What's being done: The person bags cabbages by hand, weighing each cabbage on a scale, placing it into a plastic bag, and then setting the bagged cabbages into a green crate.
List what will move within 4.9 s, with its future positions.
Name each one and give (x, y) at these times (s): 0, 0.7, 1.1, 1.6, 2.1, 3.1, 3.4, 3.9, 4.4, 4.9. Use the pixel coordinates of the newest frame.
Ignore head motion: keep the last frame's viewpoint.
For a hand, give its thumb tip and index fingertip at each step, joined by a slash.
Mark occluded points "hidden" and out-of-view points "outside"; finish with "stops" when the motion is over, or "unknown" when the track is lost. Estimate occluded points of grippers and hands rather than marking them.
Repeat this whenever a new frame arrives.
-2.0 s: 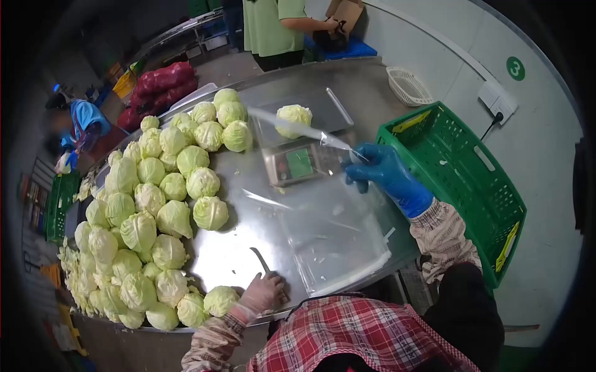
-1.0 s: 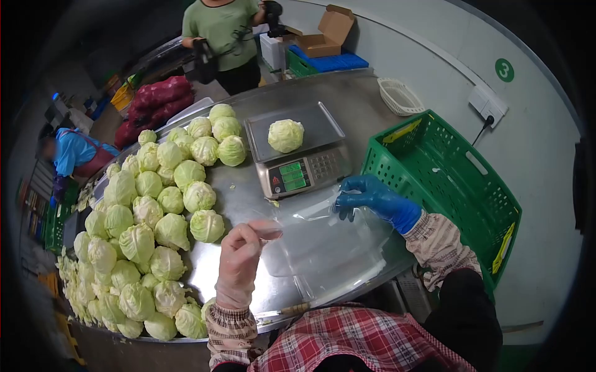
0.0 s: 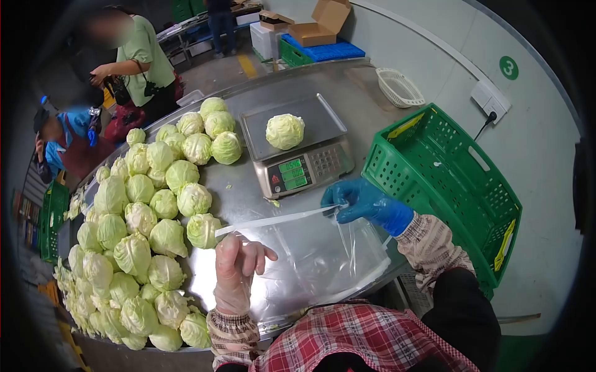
small pale cabbage: (285, 131) (285, 131) (284, 135) (333, 251) (347, 249) (355, 282) stops
clear plastic bag: (298, 260) (304, 178) (286, 159) (338, 217) (358, 279) (367, 316) (369, 317) (377, 316) (365, 312) (358, 293)
left hand: (230, 237)/(245, 263) (253, 141)/(256, 140) (267, 130)/(265, 142) (238, 190)/(248, 200) (309, 308)/(303, 307) (340, 362)/(349, 356) (345, 362)/(351, 357) (354, 361)/(363, 356) (348, 368)/(356, 364) (352, 323)/(346, 308)
right hand: (333, 221)/(339, 211) (308, 119)/(310, 116) (300, 122)/(295, 128) (388, 153)/(372, 146) (416, 254)/(414, 256) (360, 361)/(358, 352) (360, 365)/(361, 358) (375, 361)/(377, 355) (405, 350)/(401, 345) (375, 297)/(372, 285)

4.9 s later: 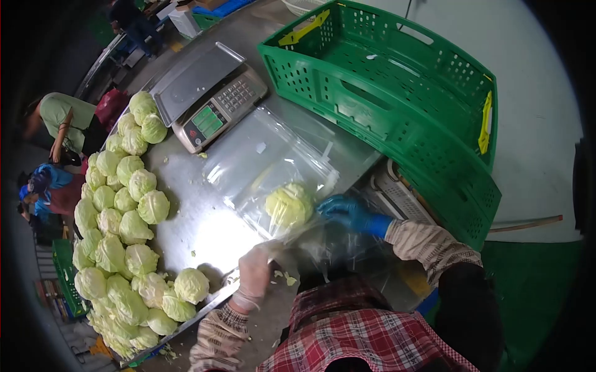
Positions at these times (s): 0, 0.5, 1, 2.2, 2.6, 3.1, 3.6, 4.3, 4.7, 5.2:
small pale cabbage: (289, 206) (289, 206) (289, 206) (268, 219) (261, 166) (359, 47) (329, 44) stops
clear plastic bag: (293, 219) (283, 205) (291, 212) (273, 219) (264, 167) (360, 49) (335, 45) stops
round green cabbage: (154, 206) (154, 206) (154, 206) (154, 206) (154, 206) (154, 206) (153, 207) (172, 98) stops
clear plastic bag: hidden hidden hidden hidden hidden hidden hidden hidden (251, 187) (238, 180)
left hand: (286, 256)/(280, 239) (235, 232)/(258, 235) (265, 247)/(262, 255) (273, 227)/(245, 205) (205, 145)/(249, 146) (211, 156)/(230, 157) (144, 202)/(143, 213) (167, 90)/(155, 100) (228, 227)/(214, 191) (200, 194)/(198, 188)
right hand: (325, 220)/(315, 205) (299, 172)/(300, 164) (305, 192)/(304, 185) (262, 188)/(262, 182) (261, 156)/(260, 130) (360, 28)/(348, 34) (312, 23)/(311, 14) (264, 210)/(258, 204) (247, 196)/(251, 190) (214, 150)/(219, 142)

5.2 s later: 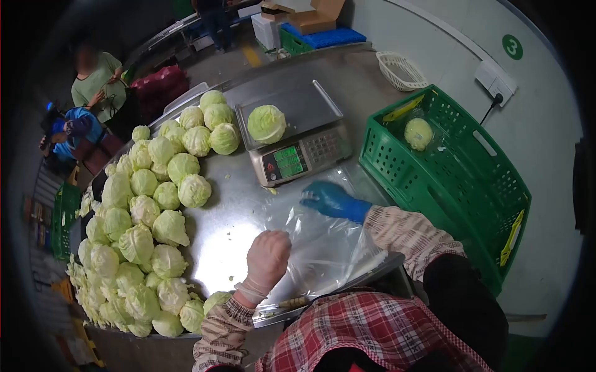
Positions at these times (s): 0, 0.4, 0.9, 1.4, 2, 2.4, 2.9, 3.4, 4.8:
round green cabbage: (266, 124) (266, 124) (266, 124) (266, 124) (266, 124) (266, 124) (266, 124) (266, 124) (262, 163)
clear plastic bag: (321, 242) (293, 240) (303, 245) (294, 252) (273, 246) (263, 242) (278, 259) (282, 270) (262, 177)
left hand: (285, 245)/(290, 242) (251, 217)/(249, 211) (275, 256)/(270, 250) (255, 254)/(252, 249) (271, 273)/(264, 265) (272, 280)/(266, 265) (217, 253)/(234, 262) (222, 249)/(247, 267) (225, 170)/(221, 157)
right hand: (302, 202)/(306, 194) (334, 258)/(313, 229) (342, 264)/(341, 228) (340, 256)/(336, 216) (310, 266)/(305, 259) (293, 254)/(291, 250) (297, 218)/(296, 225) (307, 214)/(317, 209) (295, 122)/(286, 121)

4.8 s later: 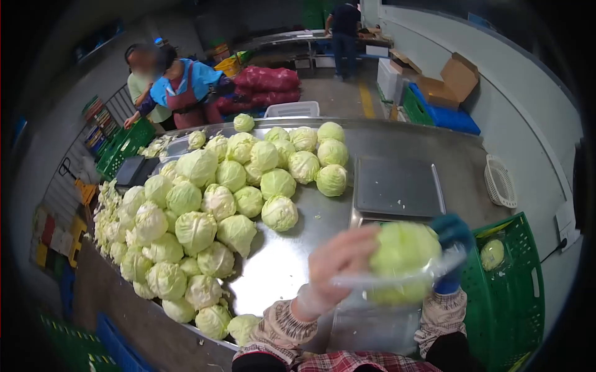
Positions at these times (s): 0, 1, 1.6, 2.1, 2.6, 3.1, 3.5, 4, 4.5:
round green cabbage: (402, 262) (293, 311) (283, 221) (284, 270) (287, 367) (288, 311) (293, 326) stops
clear plastic bag: (396, 274) (273, 273) (277, 195) (254, 196) (277, 342) (298, 344) (305, 364) (309, 370) (311, 357)
pale crinkled cabbage: (264, 155) (264, 155) (265, 157) (263, 197) (294, 343) (312, 337) (320, 350) stops
left hand: (370, 253)/(372, 241) (203, 209)/(225, 212) (241, 151)/(242, 156) (209, 210)/(219, 204) (226, 313)/(229, 310) outside/(264, 371) outside outside outside
right hand: (446, 241)/(436, 232) (285, 195)/(283, 183) (277, 145)/(281, 152) (279, 198)/(278, 161) (334, 320)/(329, 309) (347, 361)/(347, 360) outside/(353, 362) outside outside

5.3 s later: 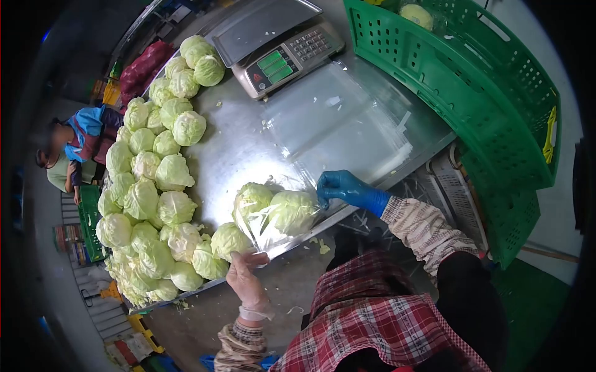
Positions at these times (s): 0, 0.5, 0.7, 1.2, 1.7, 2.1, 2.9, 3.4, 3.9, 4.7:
round green cabbage: (254, 206) (254, 206) (254, 206) (246, 180) (244, 197) (228, 195) (223, 187) (223, 179) (226, 188) (218, 193)
clear plastic bag: (277, 216) (276, 212) (275, 209) (267, 183) (239, 178) (226, 177) (221, 169) (226, 167) (234, 180) (224, 185)
pale crinkled cabbage: (292, 212) (292, 212) (292, 212) (279, 184) (229, 160) (216, 161) (212, 157) (218, 160) (224, 164) (212, 171)
small light-green cabbage: (231, 242) (231, 242) (231, 242) (231, 242) (231, 242) (231, 242) (198, 200) (201, 216) stops
large pale-green cabbage: (189, 127) (189, 127) (189, 127) (189, 127) (189, 127) (189, 127) (187, 128) (188, 95) (237, 34) (237, 34)
left hand: (232, 254)/(255, 253) (263, 245)/(255, 248) (264, 251)/(235, 244) (254, 190)/(240, 183) (211, 174)/(223, 192) (240, 250)/(211, 234) (198, 203)/(181, 198) (240, 154)/(220, 136) (240, 177)/(222, 157) (315, 186)/(331, 162)
right hand: (319, 195)/(319, 195) (315, 180)/(317, 178) (318, 189)/(320, 159) (283, 177)/(295, 166) (225, 133)/(239, 148) (236, 215)/(236, 202) (181, 127)/(193, 105) (184, 86)/(190, 82) (271, 77)/(270, 48) (338, 138)/(339, 131)

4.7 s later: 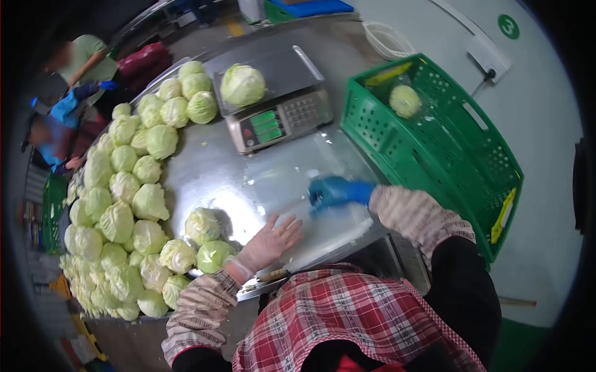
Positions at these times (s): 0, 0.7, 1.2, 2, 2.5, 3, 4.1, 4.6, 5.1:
large pale-green cabbage: (243, 86) (243, 86) (243, 86) (243, 86) (243, 86) (246, 106) (300, 246) (310, 252) (310, 252)
clear plastic bag: (312, 209) (305, 202) (277, 193) (255, 268) (265, 132) (263, 133) (312, 280) (323, 304) (329, 293)
left hand: (287, 249)/(303, 232) (283, 233)/(292, 221) (251, 221)/(249, 219) (157, 240)/(184, 250) (205, 85)/(209, 89) (203, 89)/(215, 92) (278, 326)/(280, 323) (298, 340)/(304, 337) (306, 339)/(309, 337)
right hand: (313, 212)/(314, 205) (291, 172)/(296, 180) (332, 202)/(329, 191) (325, 253)/(317, 235) (263, 66)/(263, 67) (270, 70)/(265, 76) (380, 295)/(376, 291) (371, 308)/(372, 299) (326, 342)/(325, 336)

